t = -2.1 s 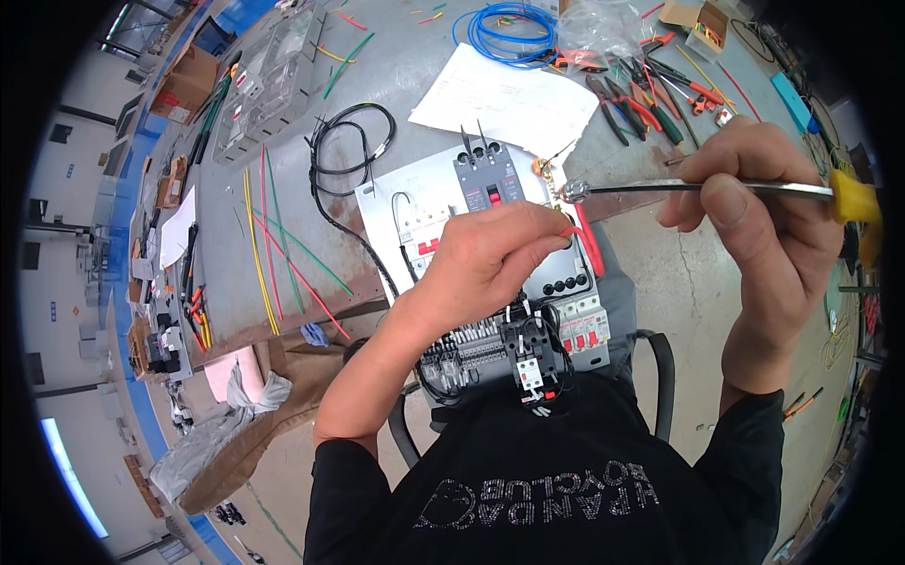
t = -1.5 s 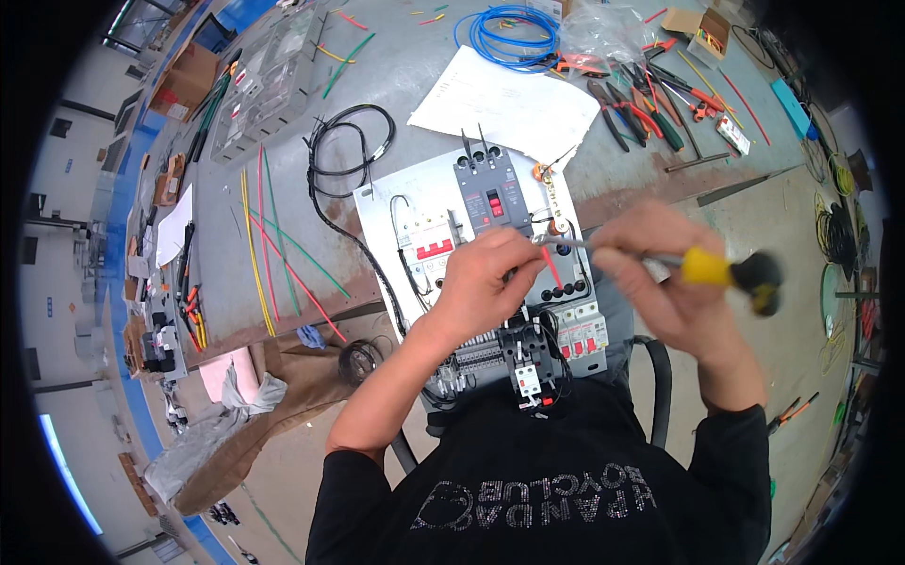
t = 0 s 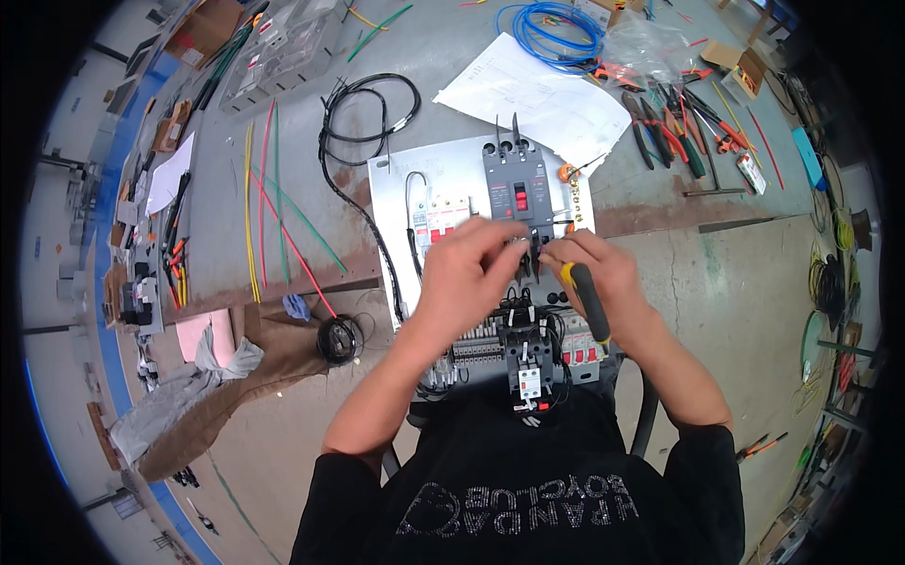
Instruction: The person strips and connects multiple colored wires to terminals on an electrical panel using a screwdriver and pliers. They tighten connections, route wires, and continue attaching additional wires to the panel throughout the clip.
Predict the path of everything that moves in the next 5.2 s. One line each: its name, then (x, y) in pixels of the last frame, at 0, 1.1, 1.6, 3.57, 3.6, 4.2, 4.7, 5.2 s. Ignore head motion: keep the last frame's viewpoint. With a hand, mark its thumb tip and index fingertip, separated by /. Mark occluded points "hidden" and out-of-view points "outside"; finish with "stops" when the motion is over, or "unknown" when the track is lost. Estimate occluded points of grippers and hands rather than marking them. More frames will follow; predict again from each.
yellow and black T-handle hex wrench: (568, 274) (539, 240) (562, 230) (562, 232) (562, 234) (575, 260) (575, 230) (562, 231)
left hand: (521, 250)/(524, 231) (541, 217)/(558, 186) (564, 249)/(577, 219) (553, 248)/(569, 231) (555, 247)/(570, 230) (539, 253)/(542, 237) (527, 277)/(531, 264) (528, 280)/(548, 252)
right hand: (553, 267)/(553, 252) (541, 238)/(547, 223) (546, 246)/(551, 232) (554, 247)/(553, 226) (552, 247)/(551, 227) (616, 267)/(568, 234) (610, 270)/(568, 247) (595, 282)/(562, 253)

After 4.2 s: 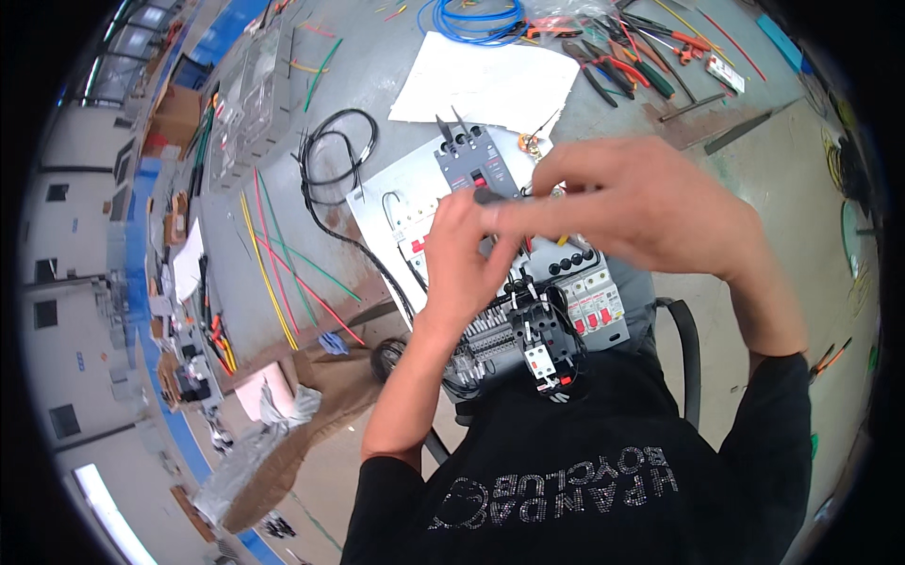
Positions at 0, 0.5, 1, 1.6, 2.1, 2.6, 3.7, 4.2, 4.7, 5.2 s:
yellow and black T-handle hex wrench: (544, 229) (488, 209) (483, 214) (499, 201) (563, 230) hidden (571, 217) (591, 261) (557, 221) (576, 273)
left hand: (517, 232)/(514, 216) (522, 258)/(522, 244) (525, 260)/(534, 226) (520, 261)/(530, 239) (526, 270)/(529, 261) (527, 265)/(528, 259) (542, 262)/(538, 261) (557, 259)/(568, 230) (540, 271)/(536, 268) (544, 275)/(538, 270)
right hand: (581, 224)/(506, 210) (570, 229)/(512, 222) (559, 246)/(512, 229) (475, 220)/(481, 197) (572, 273)/(533, 199) (511, 212)/(504, 182) (531, 232)/(512, 206) (595, 285)/(502, 253) (585, 290)/(537, 249) (519, 315)/(518, 240)

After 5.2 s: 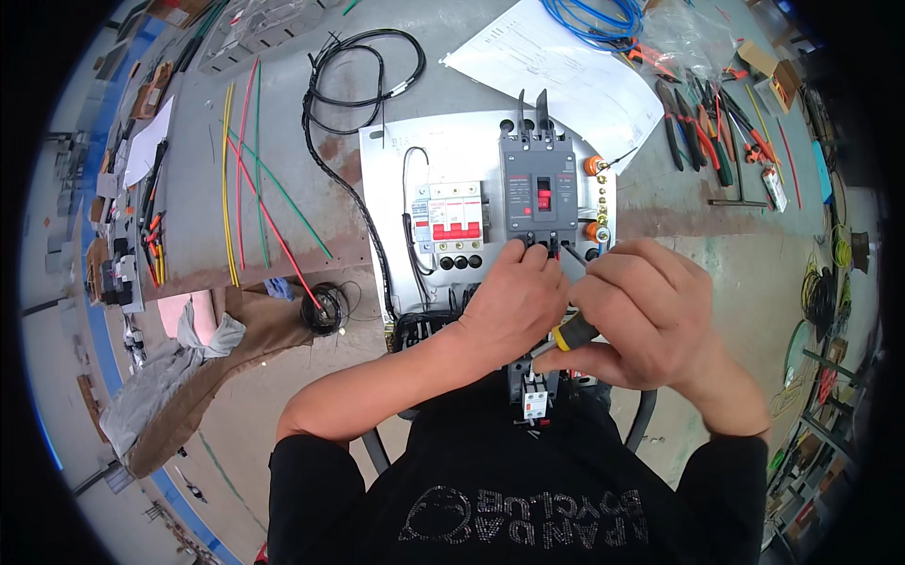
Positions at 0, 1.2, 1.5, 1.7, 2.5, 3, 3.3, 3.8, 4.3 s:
yellow and black T-handle hex wrench: (583, 314) (586, 299) (569, 287) (618, 287) (663, 93) (636, 74) stops
left hand: (550, 302)/(545, 294) (543, 302)/(556, 277) (546, 317)/(550, 297) (555, 356)/(563, 338) (640, 341)/(634, 290) (648, 238)/(670, 277) (647, 355)/(663, 337) (659, 346)/(654, 347) (644, 350)/(638, 352)
right hand: (546, 363)/(587, 292) (584, 342)/(585, 288) (593, 315)/(603, 292) (658, 291)/(661, 244) (674, 77)/(669, 75) unknown

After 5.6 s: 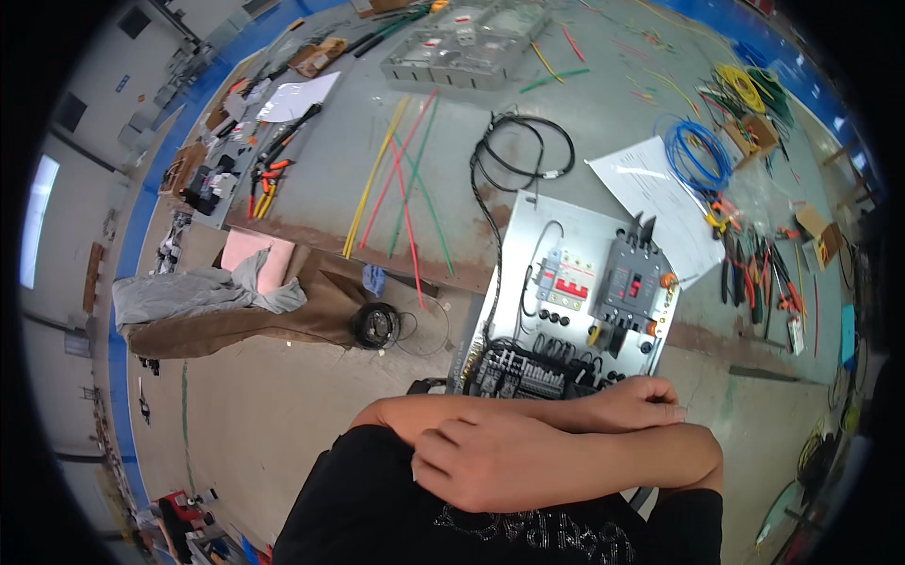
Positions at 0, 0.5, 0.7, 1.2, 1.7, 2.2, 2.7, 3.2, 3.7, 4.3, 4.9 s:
pair of long yellow wires: (372, 172) (372, 172) (372, 172) (372, 172) (372, 172) (372, 172) (385, 147) (381, 125) (665, 247) (616, 289) (602, 307)
left hand: (681, 415)/(670, 421) (604, 380)/(598, 378) (458, 337)/(456, 338) (450, 349)/(464, 361) (449, 350)/(463, 363) (440, 301)/(439, 306) (376, 182)/(365, 182) (366, 163)/(363, 162) (527, 298)/(540, 309) (592, 292)/(606, 296) (591, 300)/(601, 308)
right hand: (454, 477)/(439, 459) (589, 471)/(582, 442) (685, 374)/(679, 377) (638, 390)/(628, 403) (642, 386)/(634, 403) (666, 373)/(662, 386) (669, 375)/(665, 384) (689, 363)/(683, 374) (721, 224)/(693, 200) (675, 245)/(655, 225) (680, 243)/(664, 219)

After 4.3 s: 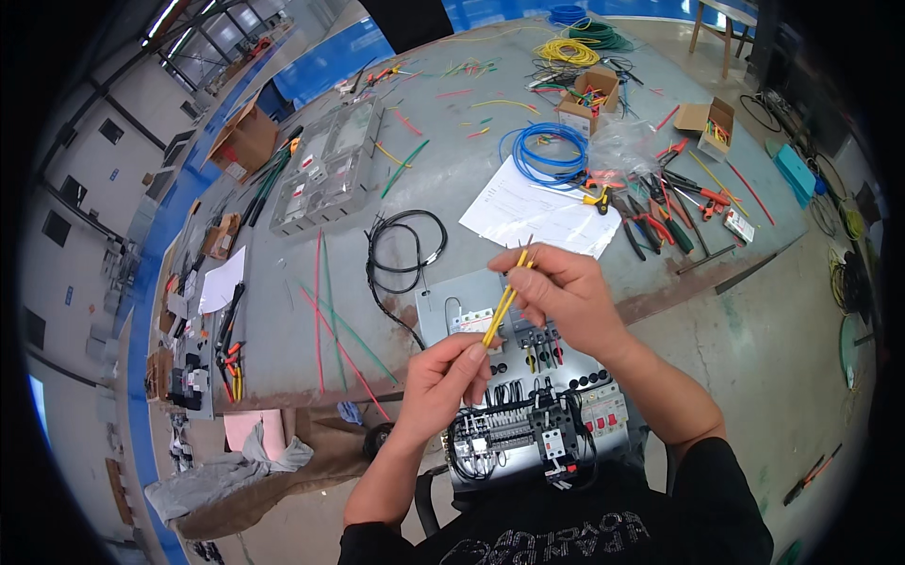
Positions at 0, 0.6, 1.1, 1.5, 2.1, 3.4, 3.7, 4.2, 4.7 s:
pair of long yellow wires: (488, 339) (487, 358) (470, 366) (471, 363) (470, 370) (483, 391) (492, 377) (491, 363) (504, 382)
left hand: (479, 349)/(498, 342) (486, 353)/(504, 352) (487, 333)/(505, 337) (487, 331)/(505, 326) (486, 343)/(505, 349) (503, 357)/(520, 374) (504, 367)/(525, 372) (500, 350)/(519, 351) (514, 362)/(536, 374)
right hand: (511, 276)/(492, 268) (516, 271)/(498, 258) (512, 269)/(503, 228) (506, 283)/(498, 244) (520, 290)/(496, 265) (545, 328)/(528, 324) (547, 336)/(528, 330) (534, 304)/(516, 300) (554, 331)/(545, 310)

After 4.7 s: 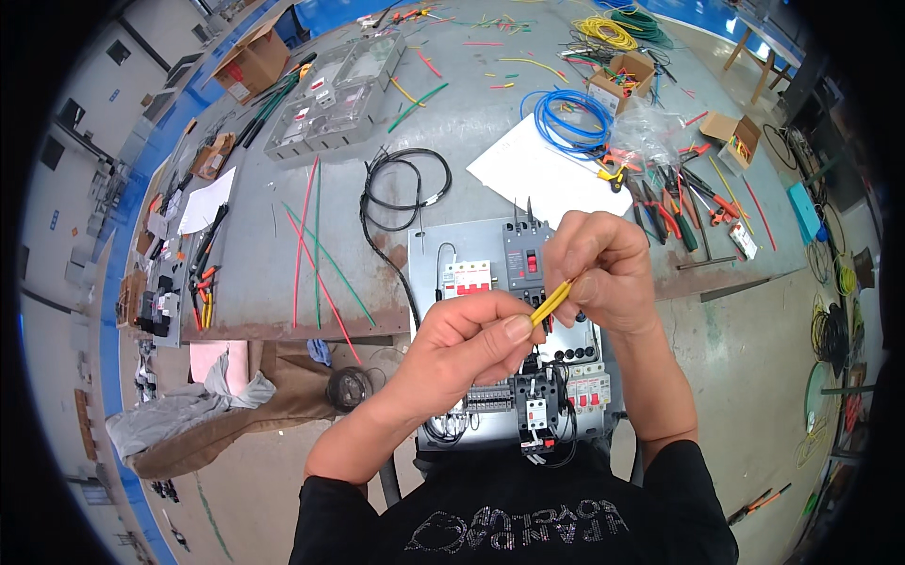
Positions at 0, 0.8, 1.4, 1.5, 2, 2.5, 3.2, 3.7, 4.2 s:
pair of long yellow wires: (512, 339) (491, 304) (483, 298) (483, 294) (487, 298) (439, 306) (405, 256) (393, 274) (392, 275)
left hand: (522, 318)/(541, 336) (508, 289)/(522, 286) (505, 285)/(513, 266) (502, 280)/(511, 257) (498, 290)/(515, 273) (495, 325)/(509, 310) (478, 327)/(456, 328) (468, 333)/(471, 327) (472, 325)/(469, 322)
right hand: (576, 291)/(568, 267) (543, 252)/(516, 266) (566, 220)/(513, 235) (571, 224)/(510, 238) (583, 253)/(516, 272) (594, 300)/(542, 346) (525, 333)/(518, 377) (533, 312)/(529, 348) (529, 338)/(524, 388)

